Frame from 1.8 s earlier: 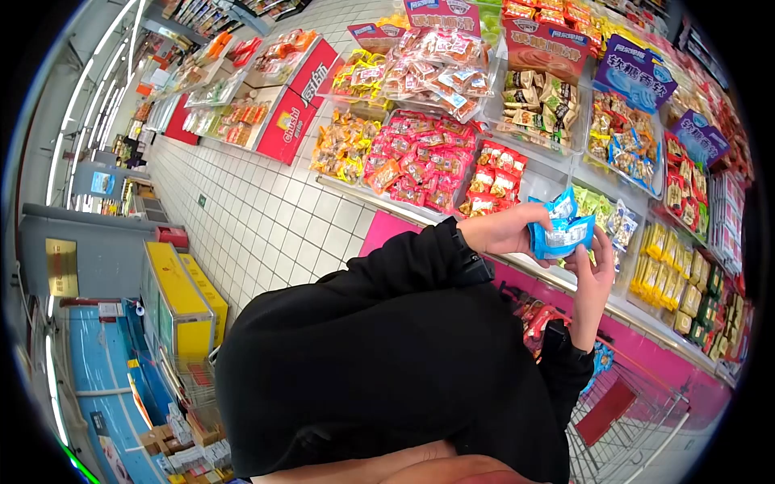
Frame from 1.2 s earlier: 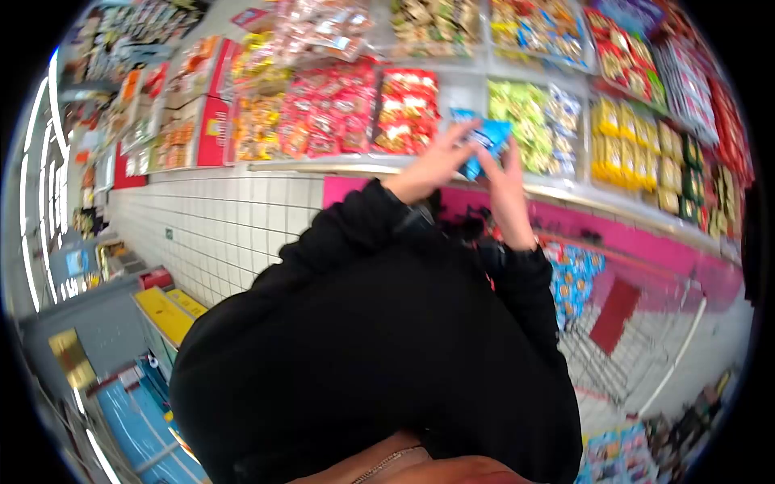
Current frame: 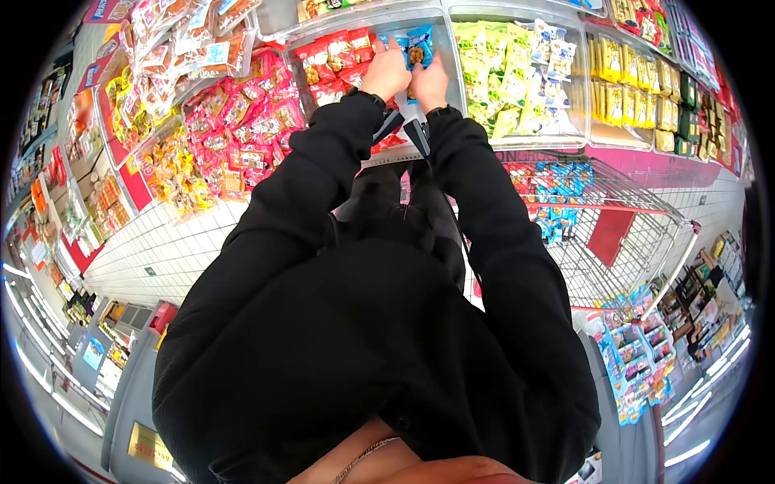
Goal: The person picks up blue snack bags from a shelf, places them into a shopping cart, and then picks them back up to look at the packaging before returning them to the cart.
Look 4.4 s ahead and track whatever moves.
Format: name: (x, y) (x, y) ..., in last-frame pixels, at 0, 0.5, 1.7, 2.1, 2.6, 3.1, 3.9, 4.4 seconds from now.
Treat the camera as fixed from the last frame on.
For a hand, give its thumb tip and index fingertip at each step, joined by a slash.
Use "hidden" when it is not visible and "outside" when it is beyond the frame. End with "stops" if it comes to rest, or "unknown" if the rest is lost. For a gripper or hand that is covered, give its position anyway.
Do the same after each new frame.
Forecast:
blue snack bag: (419, 47) (417, 47) (474, 123) hidden hidden hidden hidden hidden
blue snack bag: hidden hidden hidden hidden (561, 186) (556, 177) (568, 200) (580, 217)
blue snack bag: hidden hidden hidden hidden hidden hidden (565, 207) (573, 226)
left hand: (401, 68)/(391, 40) (376, 116)/(388, 93) (460, 144)/(465, 131) (574, 244)/(576, 241) (553, 198)/(550, 188) (561, 179)/(549, 178) (567, 203)/(566, 197) (581, 219)/(579, 216)
right hand: (417, 65)/(437, 53) (406, 76)/(400, 53) (526, 186)/(530, 173) (556, 238)/(556, 234) (559, 216)/(556, 218) (574, 191)/(577, 196) (571, 212)/(566, 209) (581, 229)/(577, 221)

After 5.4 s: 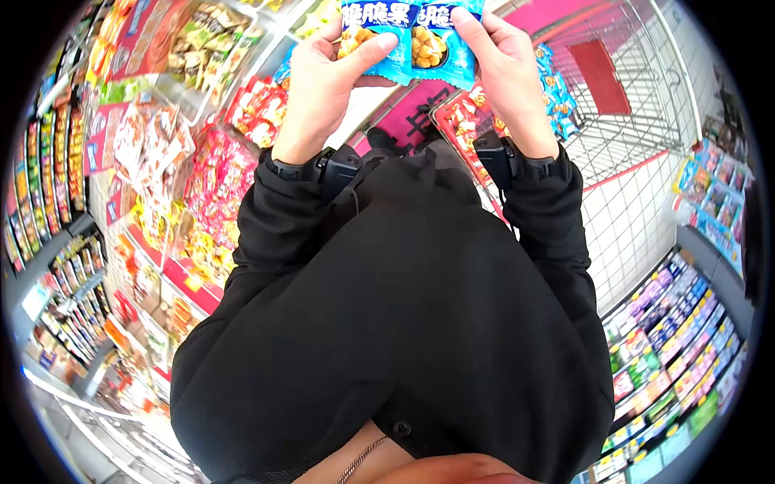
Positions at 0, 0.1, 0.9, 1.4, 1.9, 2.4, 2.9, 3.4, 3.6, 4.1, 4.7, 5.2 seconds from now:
blue snack bag: (374, 39) (327, 57) (209, 140) (211, 140) (200, 155) (192, 170) (200, 152) (246, 135) (261, 123) (250, 111) (234, 121) (234, 121)
blue snack bag: (443, 41) (384, 53) (218, 137) (202, 147) (215, 148) (212, 158) (217, 134) (273, 105) (294, 80) (296, 87) (312, 89) (318, 87)
left hand: (388, 39)/(384, 17) (340, 56)/(337, 30) (208, 114)/(220, 113) (208, 111)/(227, 88) (233, 123)/(242, 94) (219, 129)/(245, 101) (241, 115)/(226, 84) (284, 116)/(278, 98) (292, 110)/(285, 99) (290, 111)/(285, 99) (264, 133)/(263, 124) (261, 129)/(263, 120)
right hand: (453, 17)/(434, 19) (410, 14)/(392, 15) (259, 68)/(278, 82) (230, 119)/(237, 47) (251, 107)/(255, 79) (256, 109)/(258, 88) (265, 87)/(276, 71) (286, 94)/(290, 84) (309, 74)/(311, 65) (306, 80)/(310, 72) (316, 92)/(321, 80) (331, 85)/(337, 73)

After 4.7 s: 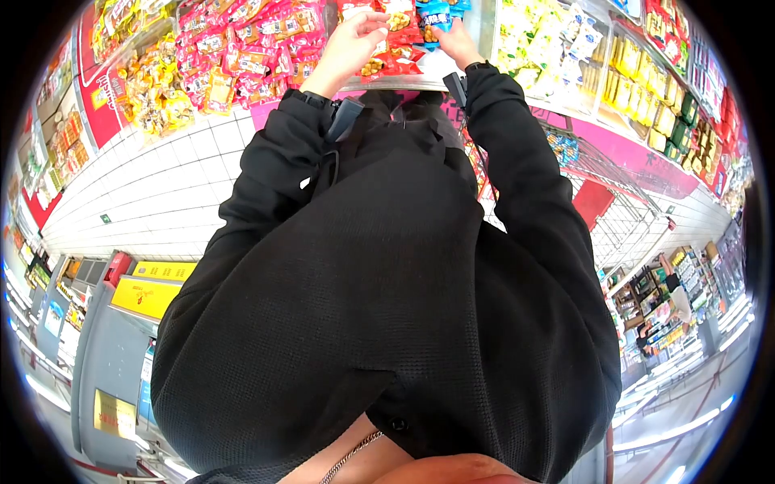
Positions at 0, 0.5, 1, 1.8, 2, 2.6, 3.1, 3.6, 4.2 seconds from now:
blue snack bag: (438, 24) (457, 39) (451, 35) (437, 53) (434, 56) (504, 101) hidden hidden hidden
left hand: (385, 31)/(389, 19) (390, 26)/(394, 15) (384, 31)/(390, 19) (383, 44)/(388, 30) (377, 48)/(381, 35) (520, 90)/(525, 80) (551, 198)/(551, 192) (534, 163)/(540, 152) (546, 164)/(555, 156)
right hand: (430, 24)/(441, 18) (459, 44)/(471, 39) (460, 38)/(461, 40) (433, 55)/(425, 49) (437, 52)/(426, 47) (577, 142)/(575, 130) (532, 213)/(532, 208) (529, 177)/(532, 182) (528, 166)/(535, 163)

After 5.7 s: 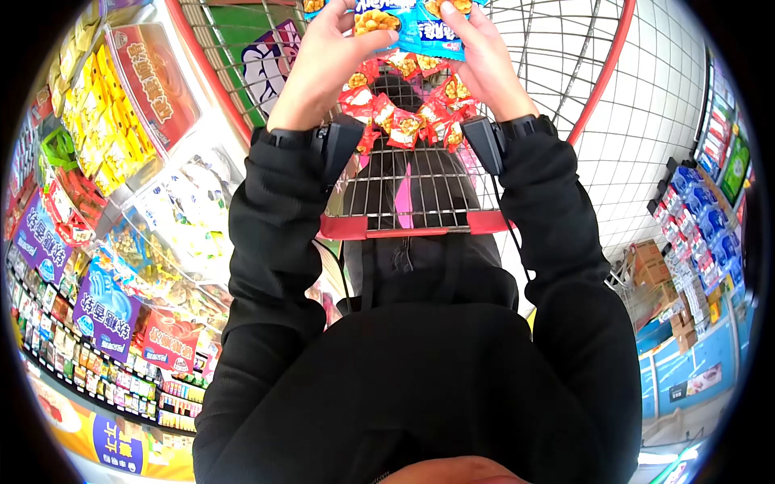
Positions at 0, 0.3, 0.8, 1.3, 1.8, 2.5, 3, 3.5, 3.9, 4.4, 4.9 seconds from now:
blue snack bag: (380, 21) (357, 47) (353, 77) (364, 87) (361, 94) (318, 151) (223, 339) (250, 423) (272, 405) (269, 387) (270, 342)
blue snack bag: (438, 29) (424, 57) (420, 71) (420, 87) (413, 93) (372, 147) (230, 363) (246, 421) (262, 409) (266, 380) (265, 340)
left hand: (404, 27)/outside (379, 47)/(368, 34) (356, 73)/(359, 61) (360, 73)/(380, 67) (350, 78)/(374, 77) (291, 147)/(326, 128) (199, 362)/(211, 309) (248, 433)/(238, 414) (259, 417)/(255, 397) (259, 401)/(253, 374) (271, 351)/(253, 334)
right hand: (446, 2)/(429, 3) (425, 41)/(421, 19) (441, 74)/(443, 51) (420, 46)/(404, 44) (408, 56)/(398, 58) (362, 96)/(354, 109) (238, 403)/(186, 352) (241, 431)/(216, 400) (251, 423)/(243, 398) (259, 386)/(238, 356) (269, 350)/(258, 328)

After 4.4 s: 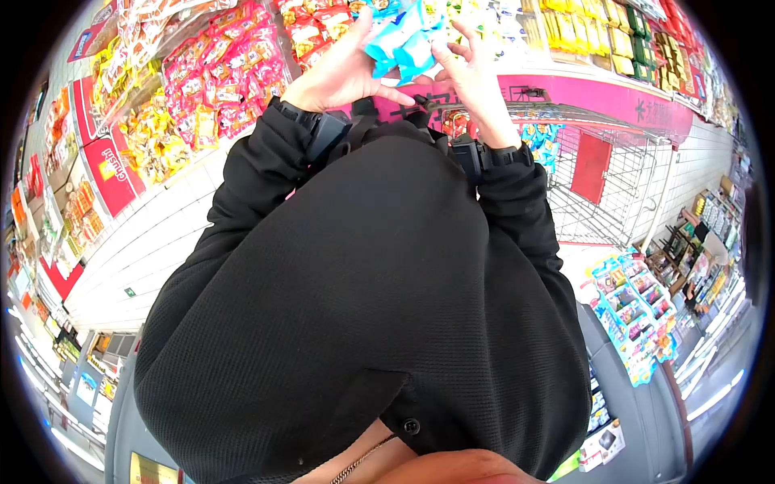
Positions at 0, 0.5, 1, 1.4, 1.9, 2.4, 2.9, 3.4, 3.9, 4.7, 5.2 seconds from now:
blue snack bag: (387, 44) (371, 41) outside outside outside outside hidden hidden hidden hidden hidden
blue snack bag: (415, 51) (402, 45) outside outside outside (400, 1) hidden hidden hidden hidden hidden
blue snack bag: hidden hidden hidden hidden hidden hidden hidden (543, 162) (545, 160) (531, 151) (550, 169)
left hand: (360, 8)/(412, 26) (386, 48)/(384, 22) outside outside (358, 6)/(361, 4) outside (556, 120)/(559, 120) (537, 150)/(538, 142) (543, 128)/(544, 123) (536, 144)/(535, 134) (548, 162)/(547, 160)
right hand: (432, 45)/(451, 29) (389, 47)/(394, 33) (391, 1)/outside outside (377, 13)/outside (411, 24)/(408, 14) (535, 153)/(535, 145) (541, 165)/(534, 166) (541, 154)/(542, 161) (529, 147)/(524, 152) (548, 167)/(544, 167)

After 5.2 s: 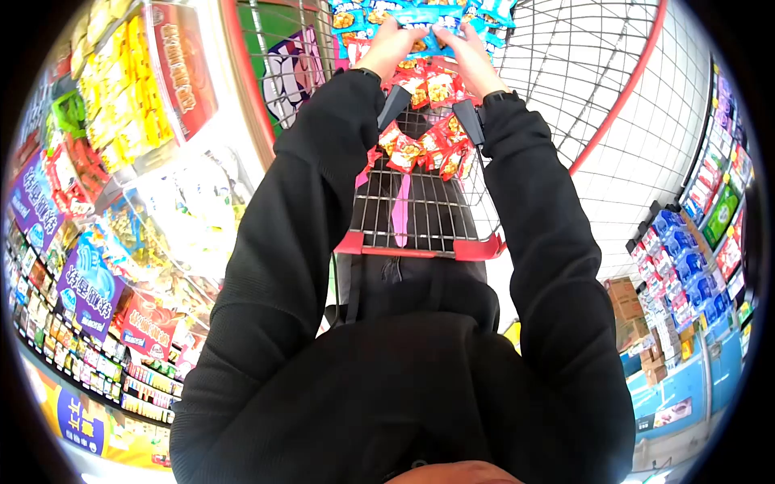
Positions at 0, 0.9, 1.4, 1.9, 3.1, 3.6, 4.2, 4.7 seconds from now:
blue snack bag: (404, 21) (253, 386) (226, 443) (235, 432) (235, 413) (243, 414) stops
blue snack bag: (443, 22) (319, 415) (241, 450) (240, 438) (234, 409) (246, 415) stops
left hand: (424, 28)/(425, 19) (238, 395)/(222, 355) (217, 455)/(196, 442) (226, 444)/(205, 425) (247, 421)/(228, 404) (244, 421)/(225, 407) (243, 424)/(230, 416) (237, 423)/(226, 413)
right hand: (434, 31)/(445, 21) (314, 433)/(303, 378) (221, 458)/(217, 436) (227, 443)/(226, 430) (233, 413)/(209, 392) (230, 419)/(217, 405) (231, 424)/(226, 413) (227, 427)/(228, 416)

